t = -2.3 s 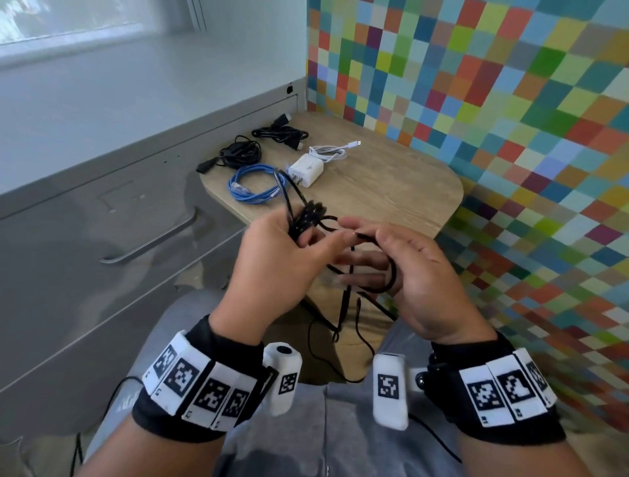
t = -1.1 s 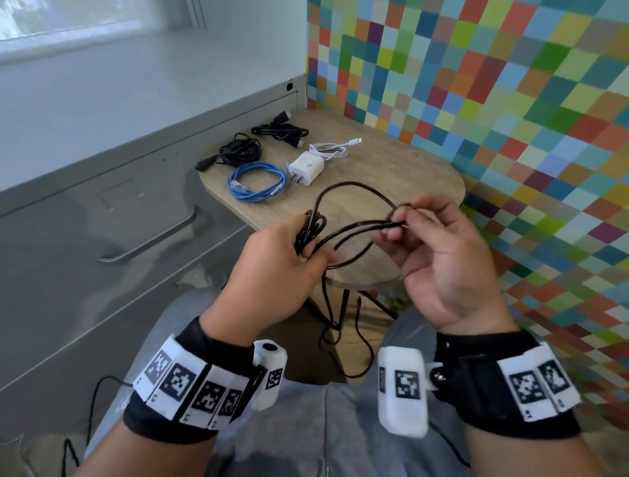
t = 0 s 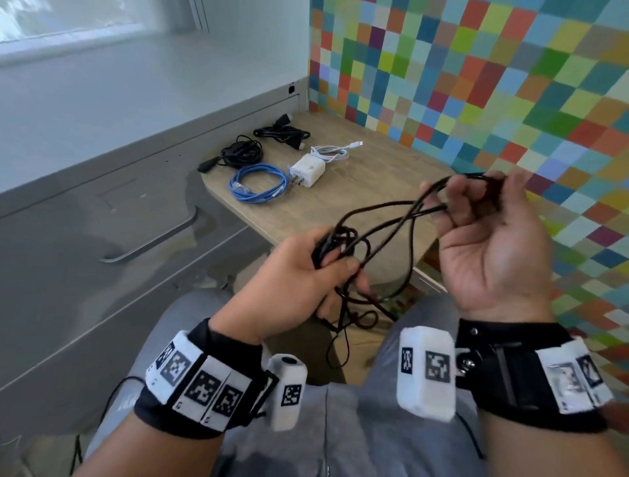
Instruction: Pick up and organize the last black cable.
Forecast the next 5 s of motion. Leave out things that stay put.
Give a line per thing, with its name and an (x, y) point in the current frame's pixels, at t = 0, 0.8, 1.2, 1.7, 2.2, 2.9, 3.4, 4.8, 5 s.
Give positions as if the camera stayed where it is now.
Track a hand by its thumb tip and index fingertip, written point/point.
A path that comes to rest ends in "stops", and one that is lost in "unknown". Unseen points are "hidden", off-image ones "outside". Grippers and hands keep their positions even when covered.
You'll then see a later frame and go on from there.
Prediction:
long black cable with barrel plug: (354, 251) (333, 225) (336, 244) (335, 231) (338, 226) (338, 227) (335, 215) (328, 244) (316, 243)
left hand: (351, 261)/(346, 265) (319, 232)/(323, 248) (325, 252)/(320, 267) (324, 245)/(320, 257) (326, 238)/(322, 251) (329, 232)/(331, 239) (328, 220)/(326, 236) (325, 248)/(298, 258) (311, 245)/(276, 250)
right hand: (513, 174)/(490, 179) (397, 214)/(386, 231) (473, 183)/(455, 192) (439, 187)/(419, 196) (402, 197)/(390, 206) (398, 227)/(401, 225) (428, 202)/(418, 207) (434, 192)/(410, 199) (496, 184)/(457, 187)

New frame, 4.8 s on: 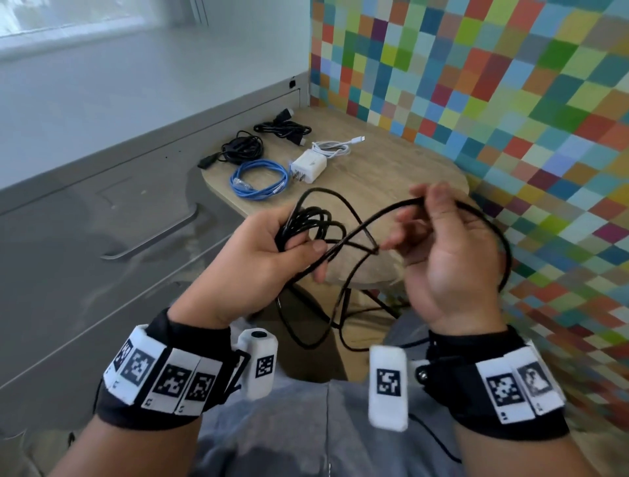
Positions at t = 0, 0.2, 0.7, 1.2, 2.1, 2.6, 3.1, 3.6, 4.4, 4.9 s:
long black cable with barrel plug: (329, 241) (317, 240) (293, 227) (277, 206) (216, 144) (334, 227) (313, 240) (290, 172) (306, 246) (322, 187)
left hand: (326, 246)/(299, 255) (312, 243)/(277, 248) (286, 228)/(271, 240) (251, 166)/(234, 213) (136, 117)/(169, 152) (341, 237)/(325, 261) (292, 223)/(296, 255) (283, 181)/(300, 201) (280, 208)/(287, 253) (327, 208)/(340, 223)
right hand: (437, 188)/(413, 195) (501, 180)/(461, 182) (460, 188)/(435, 242) (449, 192)/(435, 267) (377, 232)/(371, 226) (328, 276)/(336, 271) (394, 231)/(394, 229) (356, 247)/(349, 248) (410, 226)/(412, 217) (332, 259)/(327, 267)

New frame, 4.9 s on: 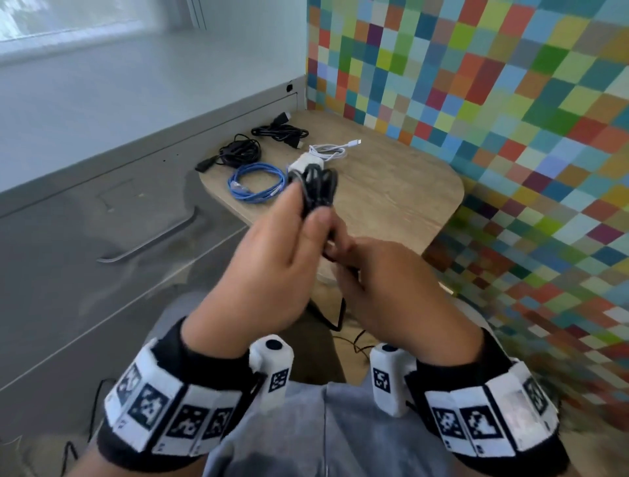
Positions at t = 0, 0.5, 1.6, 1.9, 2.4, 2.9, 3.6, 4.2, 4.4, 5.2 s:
long black cable with barrel plug: (318, 190) (321, 278) (332, 248) (327, 292) (317, 199) (324, 291) (298, 192) (332, 286) (336, 282) (338, 235)
left hand: (323, 210)/(336, 225) (328, 258)/(308, 295) (346, 257)/(327, 284) (317, 258)/(323, 299) (342, 224)/(345, 228) (342, 259)/(328, 300) (320, 211)/(318, 223) (352, 277)/(333, 297) (337, 249)/(308, 278) (299, 189)/(311, 228)
right hand: (329, 260)/(324, 269) (370, 263)/(376, 252) (348, 284)/(353, 275) (433, 224)/(435, 216) (328, 271)/(339, 297) (368, 265)/(375, 252) (325, 272)/(321, 284) (386, 232)/(396, 222) (403, 211)/(405, 200) (363, 245)/(336, 238)

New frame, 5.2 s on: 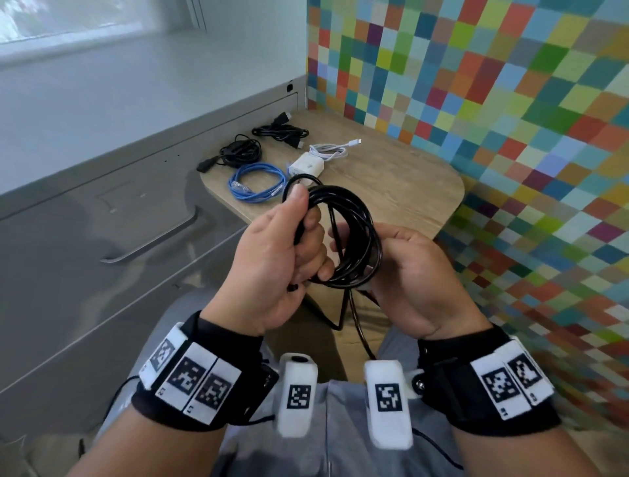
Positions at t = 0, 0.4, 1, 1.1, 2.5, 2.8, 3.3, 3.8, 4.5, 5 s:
long black cable with barrel plug: (339, 234) (350, 241) (315, 229) (309, 229) (330, 211) (327, 226) (311, 207) (279, 185) (326, 184) (307, 215)
left hand: (300, 188)/(312, 228) (321, 197)/(326, 233) (306, 199)/(306, 229) (298, 197)/(298, 228) (304, 185)/(313, 219) (298, 194)/(311, 217) (290, 186)/(287, 208) (237, 163)/(268, 173) (315, 221)/(331, 213) (330, 251)/(342, 226)
right hand: (363, 244)/(337, 237) (326, 257)/(343, 214) (347, 237)/(354, 231) (343, 241)/(342, 229) (350, 225)/(335, 223) (326, 234)/(315, 242) (343, 240)/(352, 216) (332, 255)/(327, 256) (368, 221)/(357, 212) (352, 237)/(343, 227)

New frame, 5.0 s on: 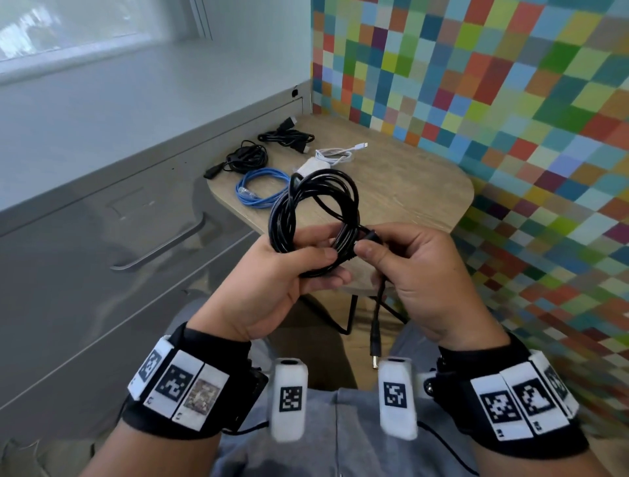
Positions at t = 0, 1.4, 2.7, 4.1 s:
long black cable with barrel plug: (314, 221) (312, 211) (338, 217) (340, 225)
left hand: (339, 258)/(350, 232) (317, 235)/(339, 231) (329, 220)/(313, 220) (314, 233)/(314, 209)
right hand: (361, 244)/(351, 233) (354, 235)/(338, 230) (350, 247)/(347, 225) (364, 231)/(357, 217)

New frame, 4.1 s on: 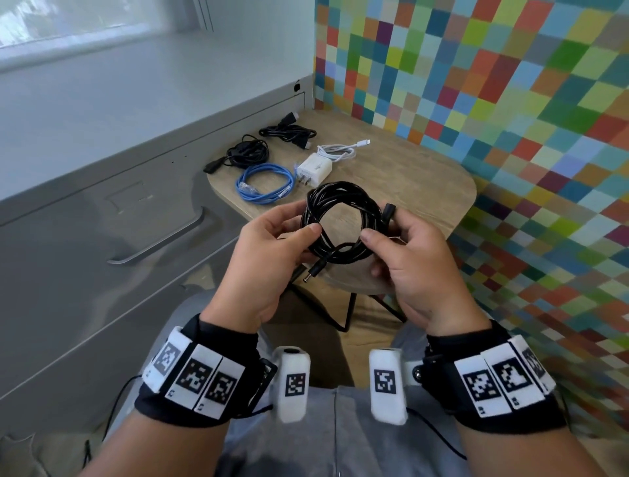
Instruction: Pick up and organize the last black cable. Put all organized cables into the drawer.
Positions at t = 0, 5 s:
long black cable with barrel plug: (342, 222) (381, 225)

